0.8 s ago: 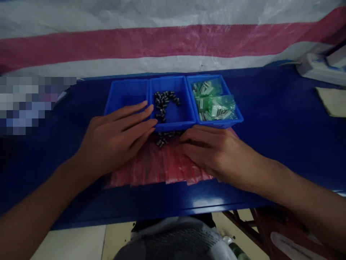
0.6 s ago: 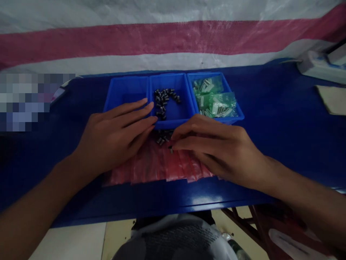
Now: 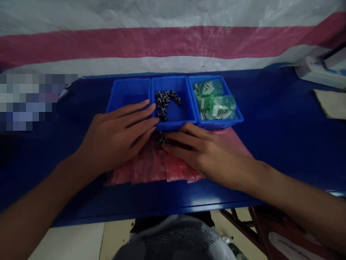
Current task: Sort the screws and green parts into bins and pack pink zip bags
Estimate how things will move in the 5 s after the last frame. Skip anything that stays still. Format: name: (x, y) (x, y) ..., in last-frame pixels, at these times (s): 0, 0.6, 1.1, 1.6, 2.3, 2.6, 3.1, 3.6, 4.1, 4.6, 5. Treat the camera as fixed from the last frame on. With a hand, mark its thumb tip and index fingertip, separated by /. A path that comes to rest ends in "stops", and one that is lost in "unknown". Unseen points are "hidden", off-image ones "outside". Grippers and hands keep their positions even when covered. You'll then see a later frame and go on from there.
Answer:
small dark metal screw: hidden hidden hidden hidden hidden hidden hidden (168, 145) (190, 126) (193, 134) (197, 132)
right hand: (176, 151)/(165, 148) (179, 151)/(169, 155) (176, 152)/(170, 142) (177, 160)/(173, 147) (184, 140)/(202, 145) (196, 121)/(183, 115) (171, 155)/(163, 156) (173, 149)/(173, 158) (181, 138)/(181, 125) (181, 142)/(180, 135) (185, 142)/(184, 125)

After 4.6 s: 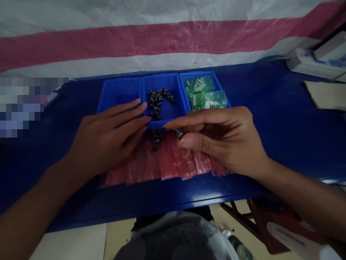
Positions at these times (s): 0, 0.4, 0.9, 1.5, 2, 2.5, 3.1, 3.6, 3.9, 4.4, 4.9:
right hand: (169, 142)/(167, 135) (173, 142)/(170, 125) (170, 139)/(177, 138) (170, 146)/(153, 142) (166, 152)/(152, 149) (161, 161)/(159, 165) (170, 140)/(152, 136) (168, 147)/(161, 135) (169, 146)/(164, 130) (170, 148)/(162, 125) (169, 134)/(175, 138)

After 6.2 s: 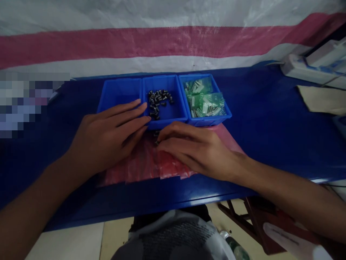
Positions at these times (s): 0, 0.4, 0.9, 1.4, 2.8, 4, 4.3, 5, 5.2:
small dark metal screw: (157, 143) (164, 139) (179, 130) hidden hidden hidden hidden hidden hidden
right hand: (165, 149)/(154, 156) (172, 137)/(169, 134) (176, 134)/(175, 125) (164, 152)/(149, 149) (170, 148)/(164, 132) (184, 114)/(171, 111) (165, 152)/(155, 150) (165, 152)/(160, 159) (169, 146)/(156, 153)

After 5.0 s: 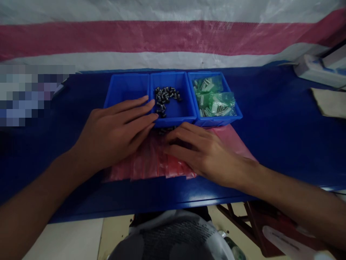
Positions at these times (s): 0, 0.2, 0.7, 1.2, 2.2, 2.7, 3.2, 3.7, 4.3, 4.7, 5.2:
small dark metal screw: hidden (165, 140) (190, 130) (193, 132) hidden hidden hidden hidden hidden hidden hidden
right hand: (171, 150)/(165, 157) (178, 145)/(165, 151) (184, 140)/(184, 125) (184, 142)/(178, 126) (178, 143)/(163, 140) (168, 149)/(156, 145) (174, 152)/(161, 158) (176, 145)/(175, 139) (181, 142)/(182, 143) (176, 138)/(192, 145) (195, 139)/(186, 141)

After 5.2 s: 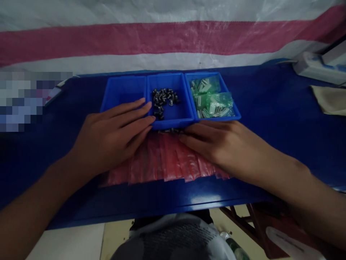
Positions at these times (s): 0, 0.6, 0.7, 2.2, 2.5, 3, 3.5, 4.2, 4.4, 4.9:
small dark metal screw: hidden hidden hidden hidden hidden (183, 136) (182, 116) hidden hidden hidden
right hand: (194, 141)/(185, 143) (179, 143)/(167, 142) (177, 145)/(170, 147) (184, 141)/(174, 144) (180, 142)/(173, 146) (179, 141)/(178, 141) (185, 121)/(181, 117) (178, 142)/(175, 144) (177, 143)/(177, 150) (178, 135)/(176, 133)

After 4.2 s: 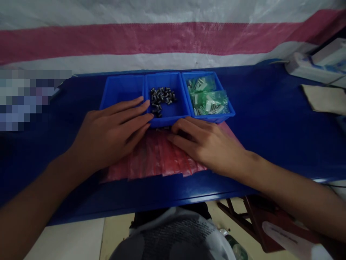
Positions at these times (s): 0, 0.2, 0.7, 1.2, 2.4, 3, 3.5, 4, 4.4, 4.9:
right hand: (177, 138)/(173, 141) (175, 138)/(175, 146) (175, 129)/(174, 127) (182, 112)/(179, 122) (179, 137)/(173, 140) (171, 138)/(173, 145) (174, 140)/(168, 141) (182, 129)/(176, 124) (181, 120)/(177, 121) (164, 135)/(167, 141)

